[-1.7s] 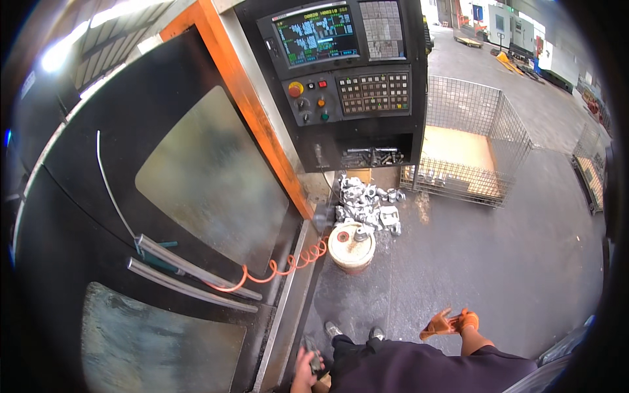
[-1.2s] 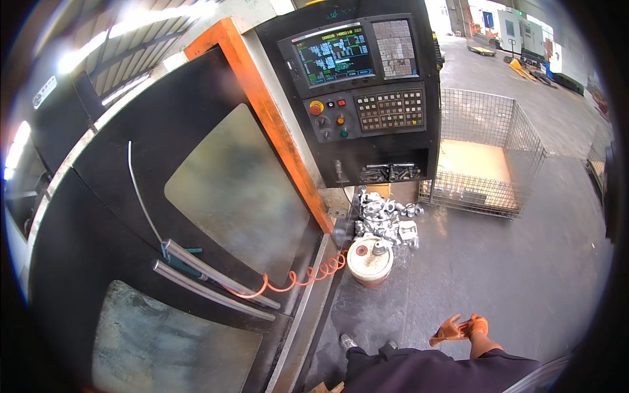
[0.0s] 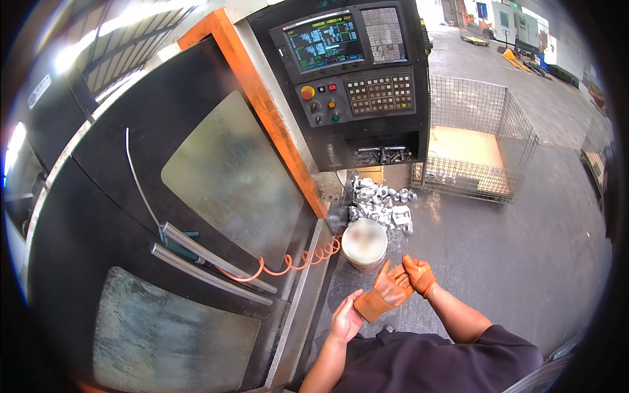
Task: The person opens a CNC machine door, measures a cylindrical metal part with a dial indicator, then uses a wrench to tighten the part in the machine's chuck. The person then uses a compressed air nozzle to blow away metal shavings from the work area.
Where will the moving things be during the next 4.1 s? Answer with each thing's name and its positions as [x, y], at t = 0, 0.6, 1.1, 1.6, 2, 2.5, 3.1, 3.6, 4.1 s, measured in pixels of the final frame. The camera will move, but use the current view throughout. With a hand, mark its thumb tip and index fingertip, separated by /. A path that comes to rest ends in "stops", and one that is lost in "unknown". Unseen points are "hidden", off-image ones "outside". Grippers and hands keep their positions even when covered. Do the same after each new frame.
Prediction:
black sliding machine door with window: [216, 179] [216, 179] [216, 179] [216, 179] [216, 179] [216, 179] [216, 179] [214, 190] [243, 144]
left hand: [353, 300]/[360, 288] [361, 295]/[357, 283] [362, 293]/[364, 289] [365, 288]/[368, 287] [350, 274]/[353, 270] [328, 293]/[336, 288] [294, 297]/[293, 294] [232, 284]/[230, 280] [223, 327]/[217, 318]
right hand: [407, 257]/[397, 271] [402, 265]/[407, 263] [370, 298]/[374, 303] [364, 301]/[361, 287] [362, 303]/[369, 301] [332, 323]/[339, 319] [277, 321]/[284, 314] [216, 263]/[218, 252] [238, 206]/[244, 201]

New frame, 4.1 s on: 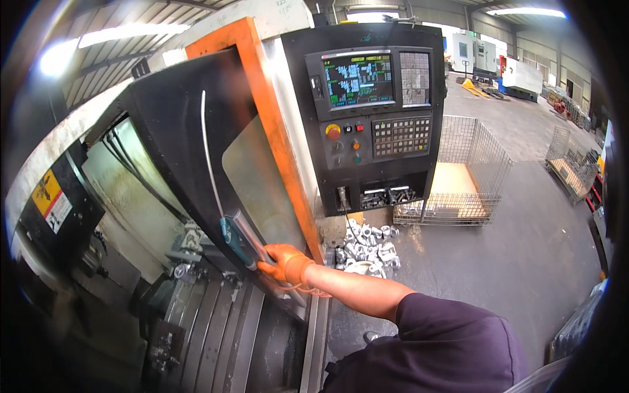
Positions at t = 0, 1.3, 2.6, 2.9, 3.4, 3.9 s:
black sliding machine door with window: [241, 187] [277, 158] hidden hidden hidden hidden
left hand: outside/[242, 392] outside [153, 320]/[147, 319] stops

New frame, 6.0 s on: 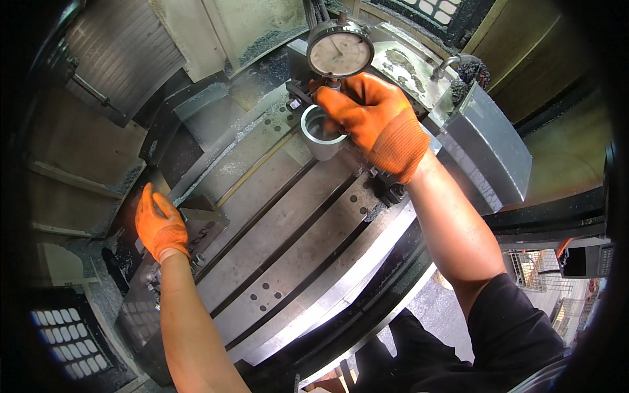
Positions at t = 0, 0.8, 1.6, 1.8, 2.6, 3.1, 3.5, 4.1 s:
dial indicator bore gauge: [335, 84] [336, 91] [349, 87] [353, 82] [357, 86] [351, 86] [348, 87] [354, 85]
right hand: [321, 93]/[331, 107] [324, 109]/[317, 96] [330, 103]/[333, 90] [329, 94]/[333, 85] [334, 94]/[337, 91] [328, 95]/[332, 89] [325, 97]/[327, 91] [330, 92]/[333, 89]

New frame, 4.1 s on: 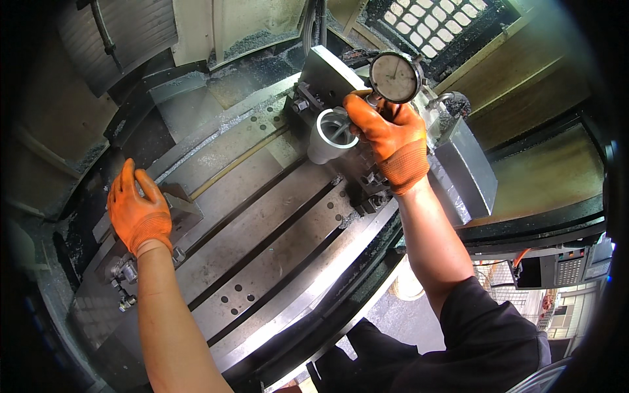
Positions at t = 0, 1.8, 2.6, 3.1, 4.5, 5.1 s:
dial indicator bore gauge: [375, 100] [368, 96] [371, 93] [384, 99] [372, 126] [368, 115]
right hand: [354, 102]/[353, 100] [349, 103]/[349, 98] [351, 100]/[350, 98] [369, 108]/[359, 102] [362, 145]/[354, 118] [354, 137]/[346, 119]

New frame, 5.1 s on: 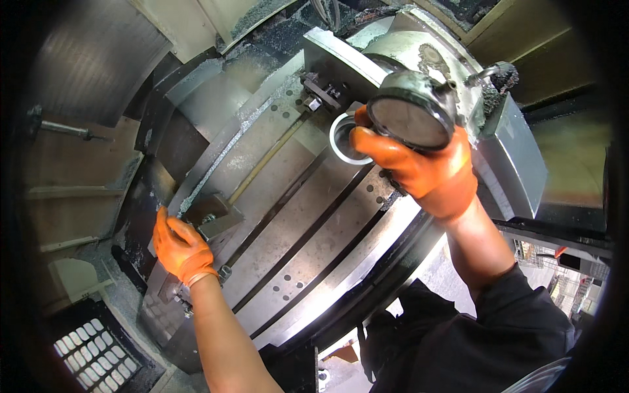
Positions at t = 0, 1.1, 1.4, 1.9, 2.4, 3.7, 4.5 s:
dial indicator bore gauge: [391, 123] [401, 101] [400, 101] [397, 101] [400, 97] [403, 96] [399, 100]
right hand: [376, 152]/[362, 134] [374, 110]/[372, 101] [376, 111]/[373, 102] [369, 116]/[372, 103] [371, 114]/[375, 100] [378, 107]/[375, 102] [373, 110]/[372, 102]

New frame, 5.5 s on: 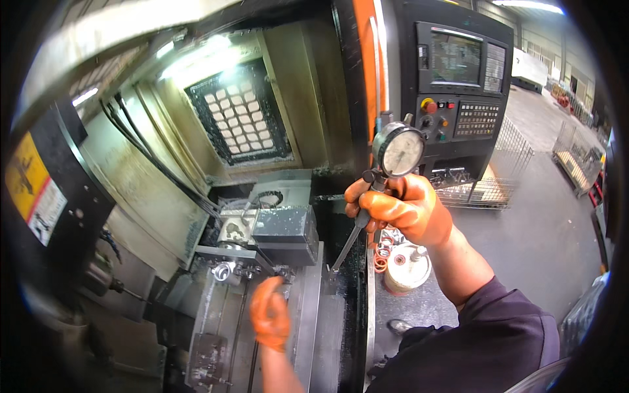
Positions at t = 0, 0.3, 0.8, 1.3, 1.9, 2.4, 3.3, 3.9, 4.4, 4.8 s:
dial indicator bore gauge: [379, 184] [425, 157] [502, 54] [470, 6] hidden hidden hidden hidden hidden hidden
metal socket wrench: hidden hidden hidden hidden hidden hidden hidden [287, 294] [252, 293] [249, 295]
left hand: [273, 299]/[270, 287] [415, 250]/[408, 240] [494, 101]/[487, 103] [417, 203]/[405, 199] [384, 286]/[376, 283] [368, 316]/[365, 313] [376, 392]/[371, 391] [288, 305]/[288, 299] [256, 294]/[248, 291] [254, 291]/[253, 295]
right hand: [364, 199]/[350, 199] [436, 164]/[422, 171] [502, 58]/[495, 74] outside/[463, 1] [471, 5]/[464, 7] [498, 69]/[498, 57] [450, 178]/[453, 176] [298, 279]/[291, 269] [270, 233]/[268, 223] [269, 233]/[268, 227]

